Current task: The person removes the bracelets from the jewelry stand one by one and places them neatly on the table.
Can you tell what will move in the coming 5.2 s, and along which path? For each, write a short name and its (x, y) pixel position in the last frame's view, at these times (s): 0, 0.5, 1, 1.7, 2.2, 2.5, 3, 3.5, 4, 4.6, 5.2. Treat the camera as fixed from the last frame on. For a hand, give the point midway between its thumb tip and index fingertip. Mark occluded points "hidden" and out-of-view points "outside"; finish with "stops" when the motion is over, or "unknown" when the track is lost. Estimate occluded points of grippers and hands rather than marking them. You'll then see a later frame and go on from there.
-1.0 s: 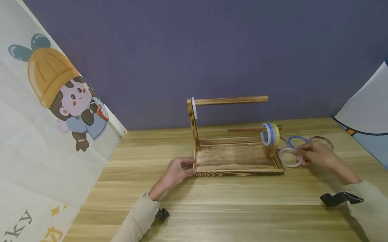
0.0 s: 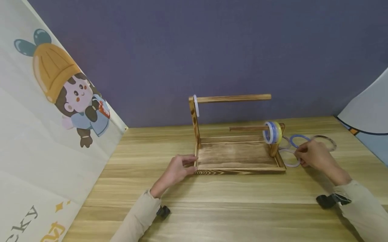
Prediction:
pale pink bangle: (289, 158) (282, 126) stops
white bangle: (196, 106) (196, 106) (196, 106) (196, 106) (197, 97) (198, 95) (209, 94) (229, 91) (251, 82) (279, 79) (298, 107)
left hand: (199, 165) (199, 165) (199, 165) (207, 150) (206, 151) (206, 150) (203, 157) (202, 157) (205, 151) (209, 144) (209, 144)
right hand: (299, 156) (301, 146) (284, 113) (209, 96) (203, 98) (204, 96) (212, 98) (233, 95) (259, 82) (291, 77) (310, 97)

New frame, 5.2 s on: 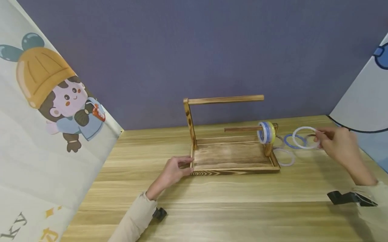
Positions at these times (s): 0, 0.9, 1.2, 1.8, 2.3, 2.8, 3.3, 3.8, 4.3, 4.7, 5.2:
white bangle: (306, 138) (306, 157) stops
right hand: (320, 130) (315, 151) (314, 151) (313, 152) (314, 151) (311, 142) (301, 137) (272, 133) (269, 135) (268, 141) (263, 137)

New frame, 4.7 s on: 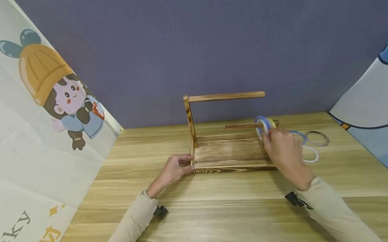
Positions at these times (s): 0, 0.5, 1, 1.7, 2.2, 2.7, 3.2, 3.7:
white bangle: (261, 128) (259, 130) (256, 128) (245, 127) (233, 126) (229, 126) (258, 126) (293, 128)
right hand: (269, 139) (264, 135) (261, 132) (251, 131) (239, 130) (240, 127) (274, 125) (310, 125)

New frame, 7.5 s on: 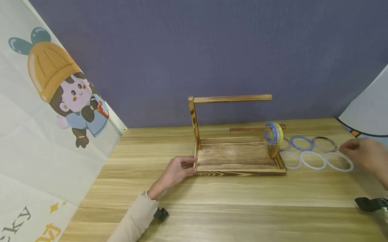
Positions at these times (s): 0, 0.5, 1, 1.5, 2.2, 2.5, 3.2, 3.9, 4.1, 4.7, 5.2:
blue bangle: (271, 134) (271, 134) (271, 134) (271, 134) (271, 131) (272, 130) (265, 133) (247, 130) (240, 130) (227, 133) (258, 148)
right hand: (349, 150) (320, 140) (287, 133) (282, 131) (273, 138) (273, 141) (270, 138) (253, 133) (246, 132) (237, 135) (268, 143)

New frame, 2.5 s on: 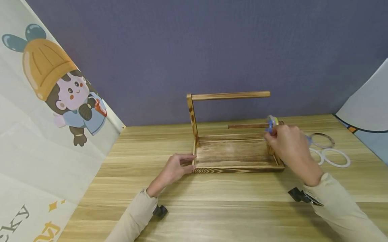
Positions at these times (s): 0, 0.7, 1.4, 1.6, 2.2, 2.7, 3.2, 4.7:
blue bangle: (270, 127) (263, 130) (245, 128) (238, 127) (225, 130) (256, 145) (295, 162) (297, 176)
right hand: (272, 138) (268, 135) (251, 130) (244, 129) (235, 132) (266, 140) (308, 156) (303, 171)

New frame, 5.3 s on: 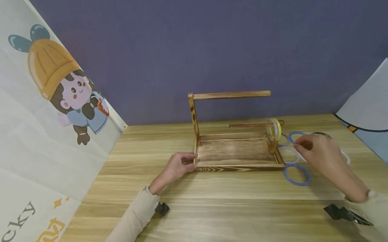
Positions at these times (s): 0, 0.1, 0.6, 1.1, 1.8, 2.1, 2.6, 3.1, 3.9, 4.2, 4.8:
translucent lilac bangle: (273, 129) (273, 129) (273, 129) (270, 128) (255, 128) (244, 126) (231, 128) (251, 129) (308, 158) (319, 166) (325, 175)
right hand: (299, 147) (295, 140) (280, 130) (275, 133) (264, 129) (253, 128) (242, 130) (264, 128) (325, 155) (336, 162) (341, 172)

